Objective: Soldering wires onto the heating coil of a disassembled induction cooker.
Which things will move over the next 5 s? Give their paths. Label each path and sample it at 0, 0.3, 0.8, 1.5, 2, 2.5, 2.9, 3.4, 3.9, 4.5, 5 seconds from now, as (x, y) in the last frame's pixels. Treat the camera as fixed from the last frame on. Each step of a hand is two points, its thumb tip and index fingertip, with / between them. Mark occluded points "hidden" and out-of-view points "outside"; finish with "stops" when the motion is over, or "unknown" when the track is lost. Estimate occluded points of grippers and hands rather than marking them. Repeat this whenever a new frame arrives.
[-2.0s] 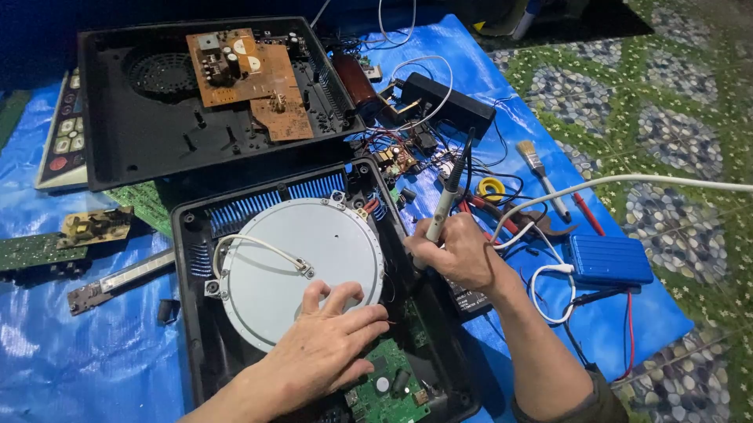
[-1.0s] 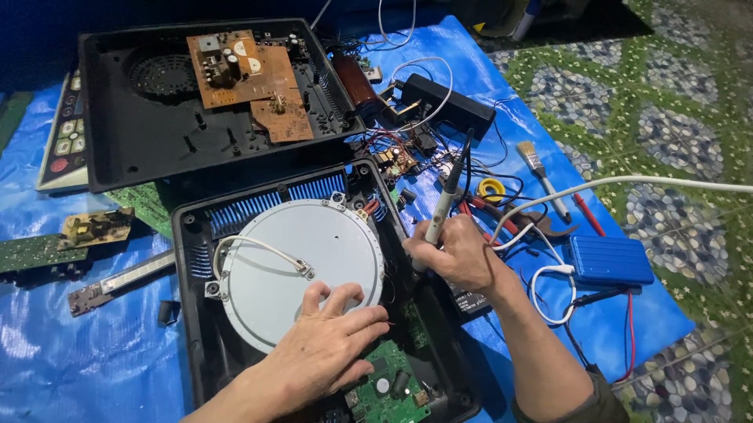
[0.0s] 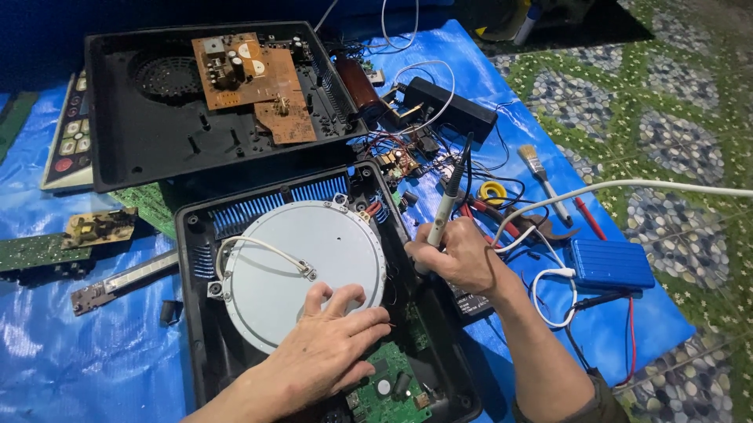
soldering iron with pale grey handle: (440, 222) (439, 222) (440, 222) (445, 222) (442, 222) (437, 227) (442, 231) (436, 243) (445, 234) (437, 242) (443, 226)
right hand: (408, 246)/(425, 268) (407, 246)/(427, 266) (405, 245)/(427, 268) (407, 244)/(430, 266) (405, 246)/(421, 269) (400, 253)/(413, 269) (401, 256)/(419, 276) (398, 263)/(417, 278) (403, 256)/(420, 276) (401, 265)/(420, 280) (403, 248)/(417, 272)

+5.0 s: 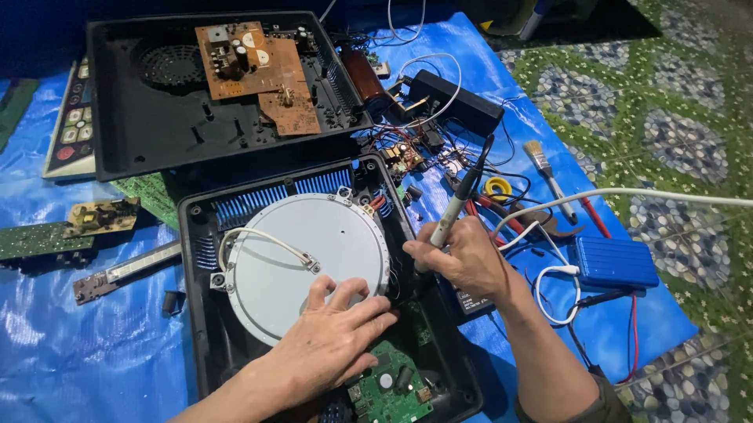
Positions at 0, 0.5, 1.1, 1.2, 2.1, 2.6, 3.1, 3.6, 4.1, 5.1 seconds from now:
soldering iron with pale grey handle: (447, 222) (451, 224) (448, 235) (449, 234) (451, 240) (442, 241) (435, 242) (434, 242) (442, 240) (424, 251)
left hand: (372, 362)/(391, 314) (384, 358)/(389, 318) (369, 319)/(370, 306) (369, 317)/(370, 307) (366, 312)/(368, 301) (364, 313)/(363, 305) (359, 345)/(357, 323) (358, 347)/(362, 337) (348, 316)/(351, 297) (266, 272)/(251, 229)
right hand: (407, 244)/(421, 267) (410, 247)/(425, 271) (403, 253)/(409, 267) (403, 252)/(410, 268) (403, 266)/(407, 279) (395, 270)/(393, 278) (388, 276)/(388, 280) (387, 277)/(389, 282) (391, 271)/(393, 279) (382, 292)/(380, 293)

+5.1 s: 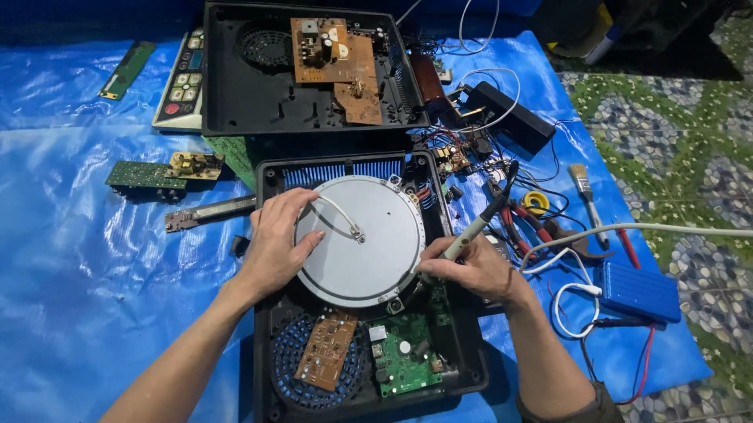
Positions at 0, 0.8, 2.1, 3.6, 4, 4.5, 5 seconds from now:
soldering iron with pale grey handle: (462, 241) (465, 240) (467, 235) (512, 211) (505, 213) (503, 216) (475, 241)
left hand: (322, 234)/(317, 196) (324, 234)/(318, 196) (284, 245)/(279, 232) (282, 228)/(307, 199) stops
right hand: (419, 269)/(417, 270) (426, 262)/(423, 265) (431, 253)/(429, 261) (474, 199)/(469, 191) (467, 201)/(463, 192) (462, 204)/(459, 195) (437, 221)/(437, 214)

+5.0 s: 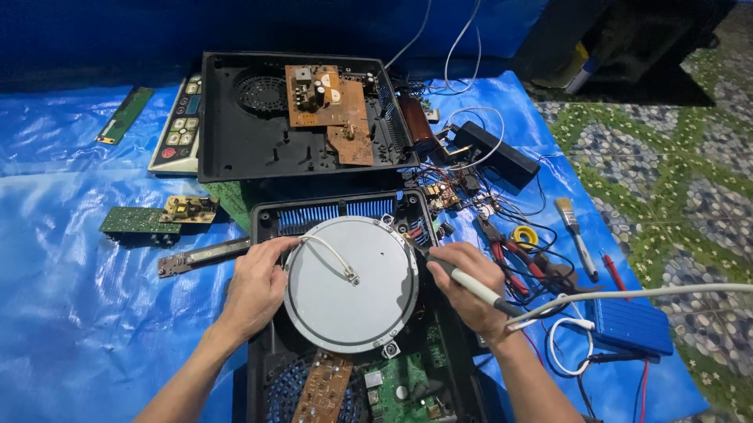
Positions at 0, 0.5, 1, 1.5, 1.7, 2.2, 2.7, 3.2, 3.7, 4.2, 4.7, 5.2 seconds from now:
soldering iron with pale grey handle: (465, 281) (467, 282) (456, 292) (465, 285) (482, 276) (469, 270) (461, 283) (455, 287) (506, 253) (497, 255) (502, 256) (489, 258)
right hand: (427, 261)/(427, 254) (430, 259)/(427, 253) (423, 267)/(423, 260) (428, 263)/(428, 256) (443, 252)/(440, 243) (427, 255)/(428, 240) (419, 263)/(419, 248) (417, 267)/(414, 253) (466, 237)/(461, 230) (464, 236)/(461, 230) (468, 232)/(468, 224) (457, 236)/(456, 227)

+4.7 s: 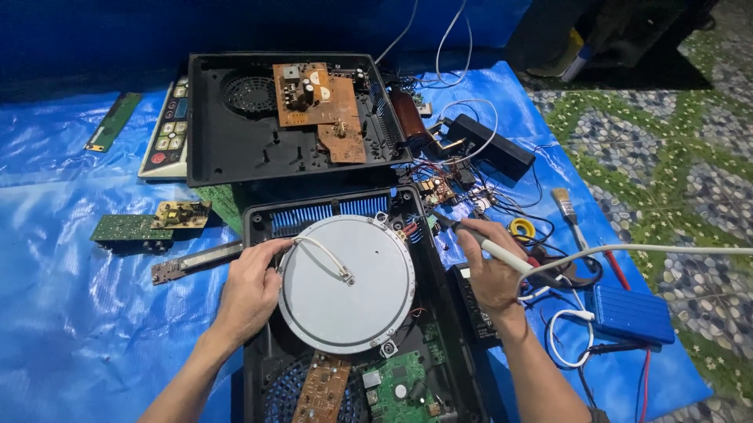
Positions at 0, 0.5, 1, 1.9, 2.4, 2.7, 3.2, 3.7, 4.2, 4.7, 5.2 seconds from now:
soldering iron with pale grey handle: (497, 250) (484, 252) (484, 251) (478, 254) (481, 251) stops
right hand: (461, 227)/(461, 219) (451, 231)/(450, 222) (451, 231)/(449, 221) (444, 234)/(446, 222) (445, 234)/(445, 224) (443, 234)/(445, 222) (450, 235)/(448, 225) stops

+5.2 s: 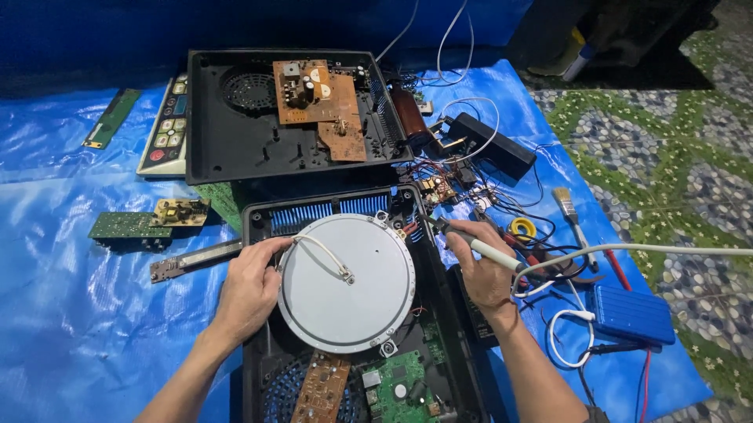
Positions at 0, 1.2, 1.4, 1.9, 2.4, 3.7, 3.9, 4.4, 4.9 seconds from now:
soldering iron with pale grey handle: (484, 249) (478, 253) (482, 253) (481, 253) (491, 251) (509, 241) (497, 242) (471, 254) (471, 251)
left hand: (269, 271)/(293, 241) (269, 272)/(293, 242) (270, 272)/(292, 242) (269, 273)/(293, 242) (269, 272)/(293, 242) (279, 261)/(293, 242) (285, 262)/(293, 243) stops
right hand: (451, 232)/(452, 222) (442, 237)/(443, 226) (448, 234)/(448, 223) (444, 236)/(445, 226) (456, 232)/(455, 226) (460, 233)/(455, 242) (463, 237)/(457, 251) (431, 267)/(433, 272) (428, 274)/(432, 280)

